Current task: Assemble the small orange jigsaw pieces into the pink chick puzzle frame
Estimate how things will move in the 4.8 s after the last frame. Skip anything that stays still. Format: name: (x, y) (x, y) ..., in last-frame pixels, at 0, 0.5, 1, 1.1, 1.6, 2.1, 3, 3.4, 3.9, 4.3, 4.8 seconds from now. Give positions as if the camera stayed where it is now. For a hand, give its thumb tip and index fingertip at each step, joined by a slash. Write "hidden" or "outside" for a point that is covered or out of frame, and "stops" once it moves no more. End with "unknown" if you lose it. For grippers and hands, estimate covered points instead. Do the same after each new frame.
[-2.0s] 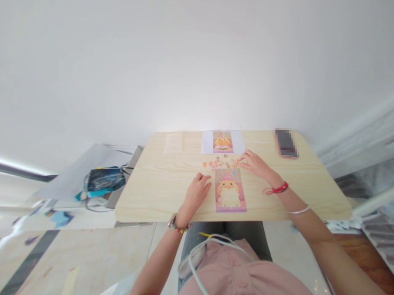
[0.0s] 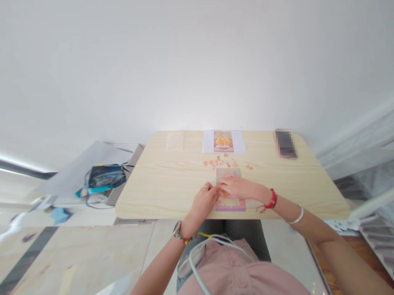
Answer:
small orange jigsaw piece: hidden hidden hidden hidden (236, 162) (233, 157) (222, 184) (222, 186) (223, 187) hidden hidden
right hand: (224, 194)/(224, 191) (237, 177)/(238, 173) (241, 165)/(237, 164) (238, 165)/(236, 165) (237, 163)/(238, 166) (237, 164)/(233, 165) (228, 187)/(228, 187) (226, 188)/(226, 188) (227, 190)/(227, 193) (243, 179)/(238, 180) (250, 163)/(248, 165)

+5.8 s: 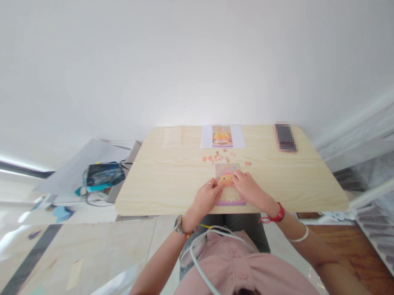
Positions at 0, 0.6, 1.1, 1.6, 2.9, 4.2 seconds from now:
small orange jigsaw piece: (204, 159) (204, 159) (204, 159) (204, 159) (212, 165) (230, 179)
left hand: (221, 191)/(224, 189) (224, 191)/(225, 190) (220, 185)/(223, 181) (197, 167)/(199, 163) (212, 168)/(212, 173) (231, 183)/(230, 181)
right hand: (234, 183)/(234, 185) (234, 183)/(234, 186) (246, 171)/(243, 173) (216, 162)/(217, 164) (221, 166)/(214, 164) (237, 182)/(235, 181)

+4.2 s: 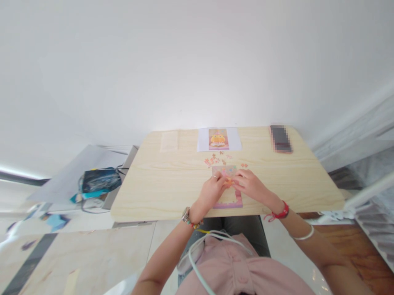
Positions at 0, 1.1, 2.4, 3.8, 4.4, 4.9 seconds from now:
small orange jigsaw piece: (244, 166) (244, 166) (239, 181) hidden hidden hidden
left hand: (228, 185)/(227, 183) (226, 192)/(228, 190) (215, 192)/(218, 190) (221, 190)/(224, 186) (198, 183)/(200, 180) (199, 176)/(201, 173)
right hand: (233, 185)/(232, 184) (234, 188)/(235, 191) (239, 185)/(239, 184) (239, 175)/(237, 178) (213, 160)/(212, 162) (212, 160)/(213, 159)

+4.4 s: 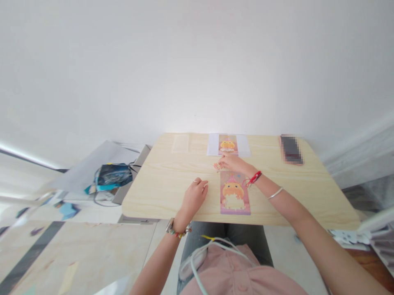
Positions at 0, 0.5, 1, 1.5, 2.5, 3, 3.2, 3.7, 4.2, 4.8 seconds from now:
small orange jigsaw piece: (216, 166) (216, 166) (216, 166) (215, 165) (213, 163) (221, 174) (228, 187) (232, 192) (233, 194) hidden
small orange jigsaw piece: hidden hidden hidden hidden (216, 162) (225, 171) (232, 186) (236, 192) (237, 196) hidden
left hand: (206, 186)/(208, 183) (207, 180)/(209, 177) (212, 173)/(212, 170) (206, 171)/(206, 168) (211, 165)/(212, 165) (221, 178)/(221, 175) (229, 194)/(228, 192) (231, 198)/(231, 197) (231, 200)/(230, 202) (216, 165)/(214, 163)
right hand: (221, 165)/(221, 167) (221, 165)/(222, 164) (220, 164)/(220, 163) (213, 165)/(216, 165) (214, 165)/(216, 164) (224, 177)/(225, 174) (234, 194)/(234, 191) (236, 197)/(237, 196) (239, 200)/(238, 202) (223, 163)/(221, 162)

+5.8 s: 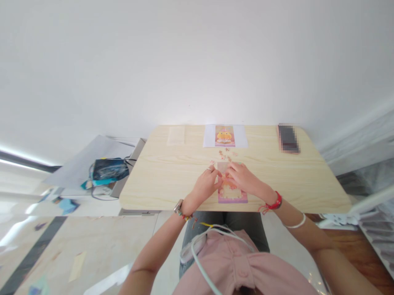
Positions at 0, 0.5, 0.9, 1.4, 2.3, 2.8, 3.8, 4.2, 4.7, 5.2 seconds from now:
small orange jigsaw piece: (227, 175) (227, 183) (227, 185) (228, 188) hidden hidden hidden hidden hidden hidden
small orange jigsaw piece: (213, 163) (213, 163) (213, 163) (213, 163) (214, 159) (212, 163) (220, 174) (224, 187) stops
left hand: (221, 180)/(221, 179) (223, 188)/(222, 186) (222, 187)/(223, 186) (222, 186)/(222, 188) (213, 160)/(215, 156) (206, 167)/(207, 162) (219, 177)/(219, 174) (222, 192)/(223, 192) stops
right hand: (226, 178)/(227, 177) (228, 186)/(230, 187) (227, 187)/(228, 188) (229, 188)/(229, 191) (233, 154)/(232, 155) (221, 163)/(219, 162) (223, 176)/(225, 175) (228, 191)/(230, 193) (227, 190)/(228, 190) (226, 191)/(225, 192)

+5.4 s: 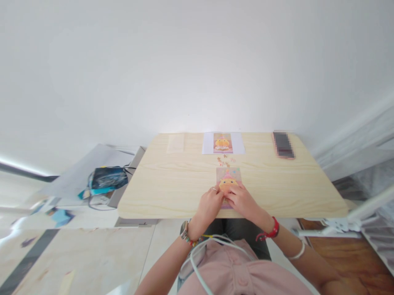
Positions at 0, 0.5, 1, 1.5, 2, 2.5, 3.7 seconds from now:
small orange jigsaw piece: hidden hidden hidden (233, 160) (234, 161) (231, 168) (231, 194)
left hand: (222, 197)/(223, 198) (220, 201)/(222, 201) (218, 190)/(219, 186) (217, 186)/(217, 177) (215, 177)/(215, 170) (227, 172)/(228, 169) (227, 197)/(226, 198)
right hand: (225, 198)/(224, 199) (226, 198)/(225, 201) (239, 190)/(237, 179) (242, 183)/(238, 177) (235, 161)/(235, 162) (231, 172)/(233, 170) (232, 197)/(233, 197)

